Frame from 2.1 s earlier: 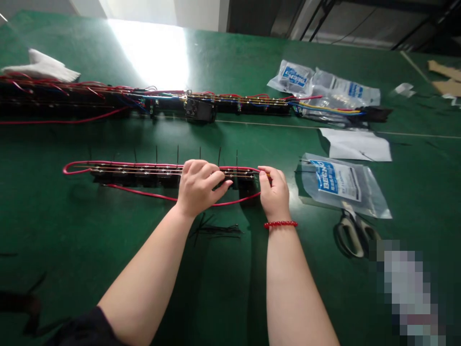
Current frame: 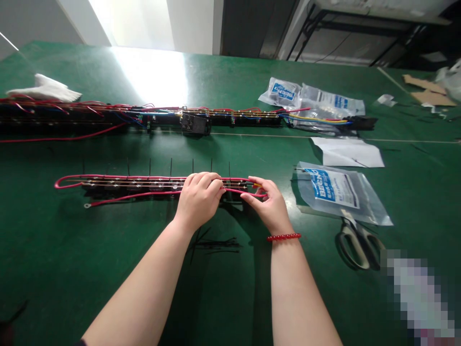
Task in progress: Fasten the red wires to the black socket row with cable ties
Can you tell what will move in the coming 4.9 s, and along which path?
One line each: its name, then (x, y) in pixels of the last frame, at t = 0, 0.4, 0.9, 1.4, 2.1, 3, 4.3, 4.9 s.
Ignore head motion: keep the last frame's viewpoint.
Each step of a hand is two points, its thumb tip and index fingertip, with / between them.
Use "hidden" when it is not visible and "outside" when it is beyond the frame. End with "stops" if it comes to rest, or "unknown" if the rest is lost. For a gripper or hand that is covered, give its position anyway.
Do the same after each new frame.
left hand: (223, 187)/(223, 187) (223, 189)/(222, 182) (222, 190)/(225, 178) stops
right hand: (239, 193)/(248, 177) (240, 193)/(247, 180) (241, 190)/(247, 182) (242, 189)/(248, 182) (256, 196)/(257, 181) (251, 198)/(252, 182) (244, 193)/(244, 184) (242, 194)/(243, 182)

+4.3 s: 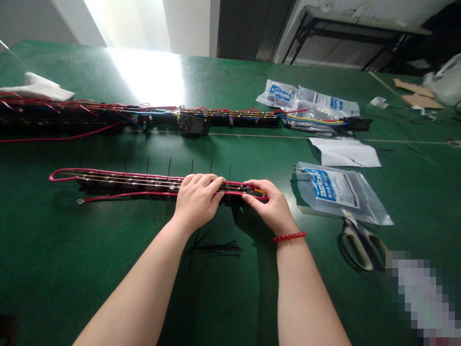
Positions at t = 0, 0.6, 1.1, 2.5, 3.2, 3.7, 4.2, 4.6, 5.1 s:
black cable tie: hidden hidden hidden (212, 246) (238, 218) (238, 193) (234, 190) stops
left hand: (222, 190)/(224, 181) (221, 189)/(224, 180) (221, 190)/(224, 180) (220, 189)/(223, 180) (221, 190)/(223, 180) (221, 189)/(223, 177) (222, 186)/(225, 184) (224, 187)/(223, 193) (224, 188)/(222, 194)
right hand: (243, 194)/(243, 184) (241, 195)/(243, 182) (240, 195)/(243, 182) (227, 247)/(223, 248) (246, 220)/(249, 222) (246, 191)/(249, 195) (240, 193)/(242, 196) (242, 190)/(242, 194) (237, 191)/(239, 193)

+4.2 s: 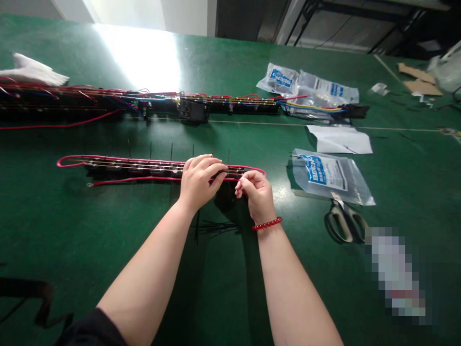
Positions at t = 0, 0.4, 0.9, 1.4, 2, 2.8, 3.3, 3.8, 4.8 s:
black cable tie: (235, 175) (235, 176) (235, 177) (234, 180) (239, 179) (237, 179) (238, 180) (238, 180) (248, 183)
left hand: (224, 172)/(226, 169) (225, 172)/(224, 178) (226, 173)/(224, 179) (228, 180)/(227, 177) (224, 178)/(227, 174) (223, 175)/(224, 172) (225, 177)/(226, 164) (225, 177)/(226, 166) (225, 178)/(225, 169)
right hand: (240, 178)/(242, 181) (242, 174)/(242, 178) (237, 176)/(239, 177) (240, 175)/(241, 178) (246, 174)/(247, 177) (241, 183)/(243, 184) (243, 180)/(243, 183) (242, 180)/(241, 183) (249, 179)/(254, 181)

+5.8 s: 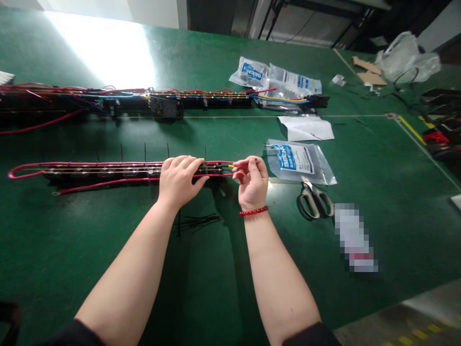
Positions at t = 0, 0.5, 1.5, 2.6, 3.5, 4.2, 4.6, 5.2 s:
black cable tie: (241, 163) (235, 154) (238, 150) (238, 151) (235, 155) (235, 152) (235, 151) (239, 152)
left hand: (207, 174)/(205, 161) (206, 173)/(204, 161) (204, 170)/(202, 160) (203, 169)/(202, 162) (201, 171)/(203, 161) (184, 170)/(197, 163) (189, 170)/(199, 163) (209, 180)/(206, 160)
right hand: (252, 157)/(245, 163) (210, 175)/(229, 161) (214, 172)/(230, 163) (217, 170)/(229, 164) (211, 173)/(229, 168) (212, 172)/(229, 166) (212, 171)/(227, 166) (224, 165)/(231, 164)

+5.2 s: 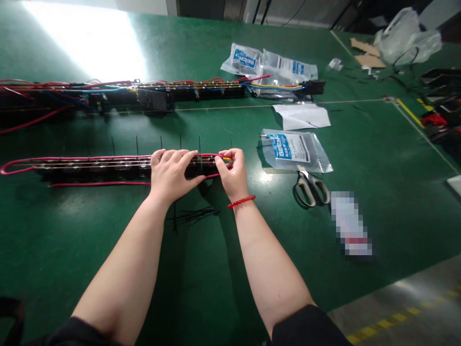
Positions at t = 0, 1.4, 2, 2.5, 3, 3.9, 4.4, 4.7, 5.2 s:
black cable tie: (231, 142) (226, 142) (230, 142) (227, 143) (229, 141) (239, 142) (232, 146) (232, 148) (223, 153)
left hand: (203, 173)/(198, 153) (200, 163)/(193, 155) (193, 161)/(194, 155) stops
right hand: (217, 157)/(224, 156) (205, 166)/(218, 155) (206, 163)/(222, 152) (206, 164)/(221, 154) (223, 167)/(224, 153) (231, 160)/(231, 148) (232, 151)/(227, 143) (235, 150)/(232, 141) (230, 153)/(229, 147)

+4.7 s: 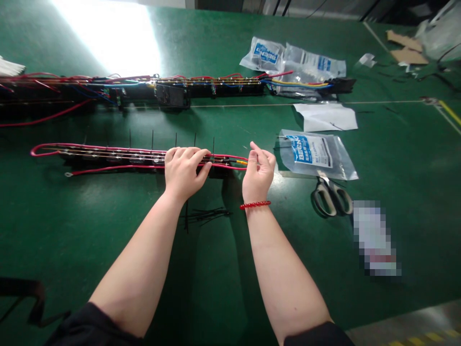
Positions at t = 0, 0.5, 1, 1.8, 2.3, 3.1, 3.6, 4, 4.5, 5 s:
black cable tie: (249, 149) (239, 153) (230, 156) (213, 162) (233, 156) (233, 156) (230, 158) (224, 159) stops
right hand: (252, 151)/(249, 142) (246, 154)/(245, 147) (231, 159)/(240, 150) (212, 169)/(204, 166) (243, 153)/(241, 148) (241, 152)/(240, 147) (234, 154)/(232, 152) (229, 157)/(226, 154) stops

